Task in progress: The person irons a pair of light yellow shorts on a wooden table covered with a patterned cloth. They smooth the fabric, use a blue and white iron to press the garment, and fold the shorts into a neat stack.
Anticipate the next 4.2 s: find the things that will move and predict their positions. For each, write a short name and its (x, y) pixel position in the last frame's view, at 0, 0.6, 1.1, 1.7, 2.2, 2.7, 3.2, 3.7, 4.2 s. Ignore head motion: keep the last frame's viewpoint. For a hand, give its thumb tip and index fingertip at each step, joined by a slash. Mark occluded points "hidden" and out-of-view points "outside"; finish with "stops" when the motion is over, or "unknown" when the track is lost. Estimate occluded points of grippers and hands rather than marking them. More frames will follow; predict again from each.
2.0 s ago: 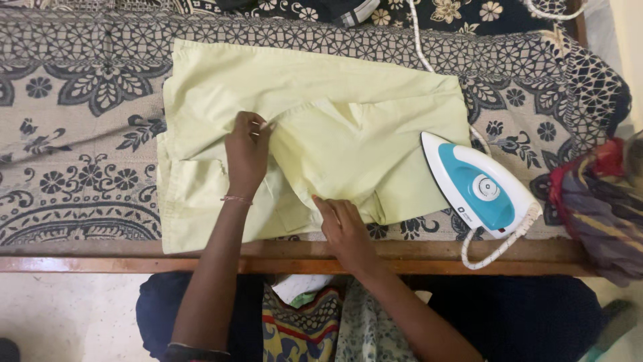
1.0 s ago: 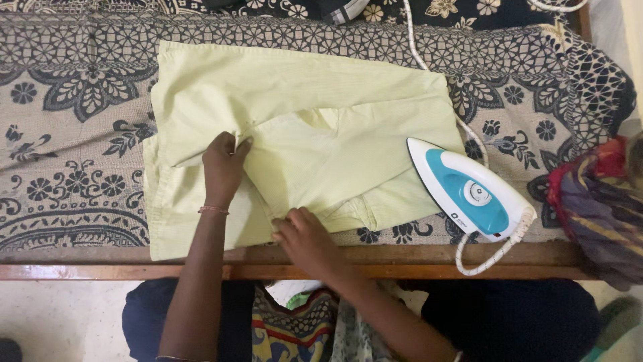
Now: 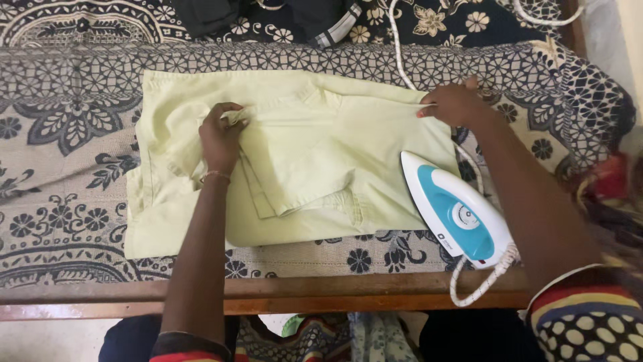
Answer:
light yellow shorts: (293, 161) (299, 157) (298, 171) (293, 168) (306, 210) stops
blue and white iron: (457, 213) (457, 213) (457, 213) (457, 213) (457, 213) (457, 213) (487, 209) (444, 200) (419, 225)
left hand: (244, 121)/(238, 110) (138, 160)/(129, 152) (157, 110)/(140, 121) (174, 120)/(143, 96) (289, 197)/(297, 179) (282, 201)/(293, 190) (311, 233)/(303, 217) (373, 246)/(362, 248) (292, 221)/(297, 198)
right hand: (418, 117)/(425, 109) (394, 255)/(382, 227) (347, 285)/(345, 266) (353, 285)/(349, 269) (373, 274)/(374, 254) (494, 254)/(505, 240) (496, 247)/(502, 231) (490, 217)/(490, 200) (456, 210)/(460, 193)

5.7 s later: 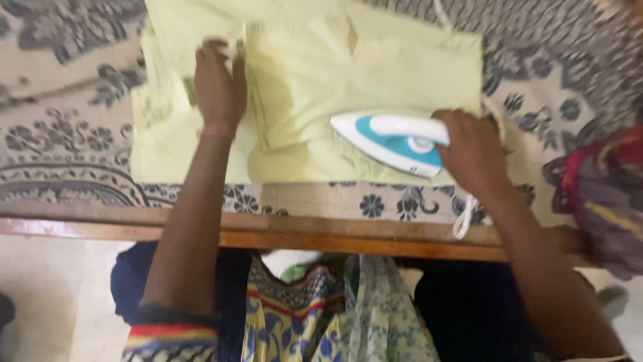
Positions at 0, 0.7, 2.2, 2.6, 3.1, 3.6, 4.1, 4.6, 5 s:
light yellow shorts: (306, 96) (317, 86) (317, 86) (317, 86) (317, 86) (317, 86) (317, 86) (334, 78) (311, 74)
blue and white iron: (402, 141) (450, 150) (455, 159) (438, 107) (431, 125) (434, 119) (436, 113) (442, 122) (436, 115)
left hand: (241, 56)/(227, 45) (288, 153)/(287, 124) (360, 205)/(376, 179) (363, 197)/(375, 173) (364, 193)/(378, 172) (361, 185)/(375, 167) (320, 148)/(325, 132) (284, 38)/(271, 41) (253, 27)/(239, 21)
right hand: (434, 145)/(435, 124) (490, 147)/(488, 133) (477, 165)/(471, 122) (464, 108)/(450, 64) (451, 128)/(450, 86) (443, 117)/(455, 95) (464, 124)/(466, 108) (453, 141)/(473, 118) (451, 135)/(468, 111)

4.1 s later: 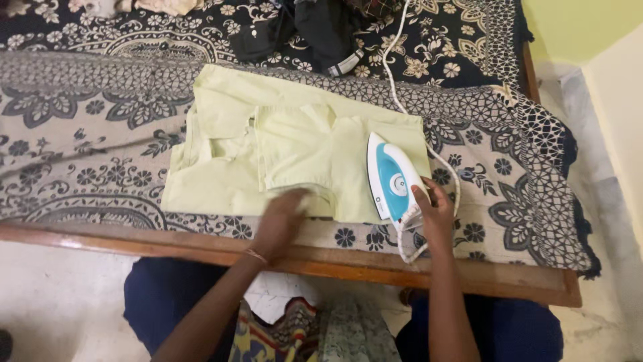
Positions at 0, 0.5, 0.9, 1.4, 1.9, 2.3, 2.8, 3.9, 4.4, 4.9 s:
light yellow shorts: (296, 151) (320, 159) (302, 154) (313, 156) stops
blue and white iron: (394, 181) (407, 193) (398, 186) (402, 186) (392, 198) (391, 188) (424, 170) (429, 228) (434, 221) (445, 177)
left hand: (305, 208)/(310, 195) (283, 132)/(274, 134) (262, 124)/(252, 120) (293, 191)/(291, 177) (285, 189)/(294, 183) (301, 193)/(295, 164) (301, 193)/(290, 164) (300, 191)/(293, 166) stops
right hand: (414, 188)/(417, 178) (413, 204)/(428, 187) (408, 197)/(420, 180) (411, 199)/(423, 180) (396, 203)/(408, 170) (398, 190)/(409, 158) (433, 170)/(450, 144) (510, 156)/(513, 158) (449, 240)/(467, 210) (458, 201)/(474, 175)

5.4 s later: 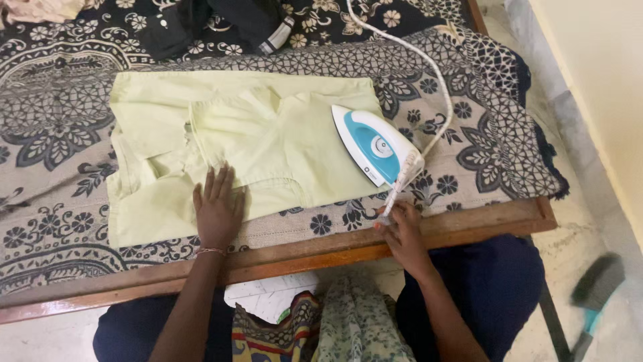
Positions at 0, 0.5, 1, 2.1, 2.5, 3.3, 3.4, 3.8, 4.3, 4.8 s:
light yellow shorts: (246, 151) (246, 151) (246, 151) (246, 151) (246, 151) (246, 151) (246, 151) (246, 151) (249, 154) (235, 159)
blue and white iron: (377, 146) (377, 146) (382, 168) (382, 160) (397, 139) (387, 150) (409, 151) (423, 153) (420, 163) (420, 173)
left hand: (242, 193)/(230, 170) (244, 188)/(233, 164) (251, 195)/(246, 169) (286, 170)/(273, 141) (260, 177)/(245, 154) (222, 178)/(207, 159) (222, 179)/(206, 161) (195, 198)/(172, 177) (116, 229)/(87, 230) (140, 248)/(100, 241)
right hand: (379, 225)/(381, 214) (435, 228)/(435, 205) (393, 180)/(403, 143) (393, 173)/(399, 136) (408, 146)/(419, 110) (406, 157)/(405, 128) (425, 160)/(424, 125) (439, 158)/(441, 121) (440, 171)/(438, 138) (411, 185)/(428, 152)

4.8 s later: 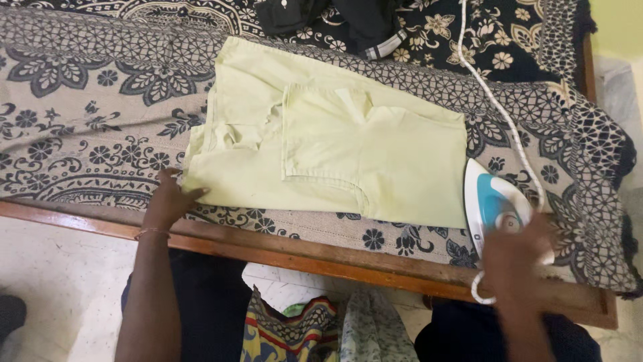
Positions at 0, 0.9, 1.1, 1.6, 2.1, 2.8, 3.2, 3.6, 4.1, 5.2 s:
light yellow shorts: (327, 141) (328, 141) (335, 138) (333, 134) (322, 125) (327, 143) (323, 149) (322, 146) (324, 145) (347, 155)
left hand: (204, 191)/(172, 172) (181, 196)/(189, 187) (182, 193)/(187, 183) (229, 66)/(210, 65) (171, 62)/(188, 75) (278, 83)/(279, 75) (320, 96)/(318, 89) (358, 99)/(352, 88) (248, 84)/(249, 81) (282, 115)/(270, 89)
right hand: (487, 224)/(518, 198) (388, 217)/(365, 193) (396, 221)/(367, 192) (375, 97)/(378, 77) (386, 124)/(382, 116) (381, 112)/(367, 99) (376, 109)/(364, 100) (373, 85)/(375, 86) (365, 127)/(375, 103) (446, 143)/(446, 118)

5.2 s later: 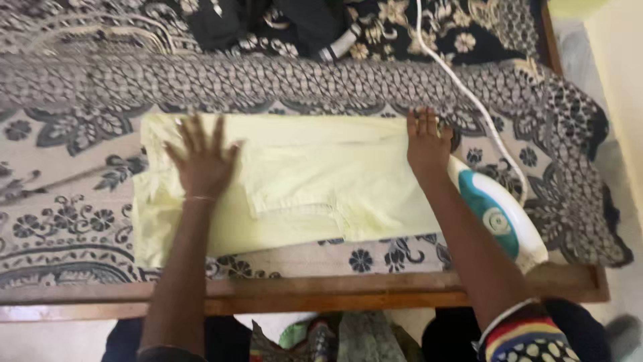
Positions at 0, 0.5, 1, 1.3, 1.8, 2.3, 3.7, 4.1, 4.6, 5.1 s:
blue and white iron: (494, 216) (494, 216) (494, 216) (527, 226) (342, 155) (479, 161) (473, 172) (384, 177) (355, 187) (429, 187)
left hand: (238, 140)/(219, 112) (232, 145)/(204, 120) (231, 149)/(201, 127) (232, 149)/(195, 129) (229, 145)/(192, 125) (230, 149)/(191, 129) (221, 151)/(185, 130) (216, 153)/(187, 136) (209, 151)/(186, 134) (205, 152)/(183, 134)
right hand: (417, 136)/(414, 111) (463, 258)/(458, 232) (542, 235)/(594, 204) (539, 238)/(549, 217) (347, 158)/(355, 122) (493, 166)/(513, 137) (486, 176)/(503, 142) (408, 194)/(408, 157) (386, 186)/(359, 166) (465, 191)/(448, 167)

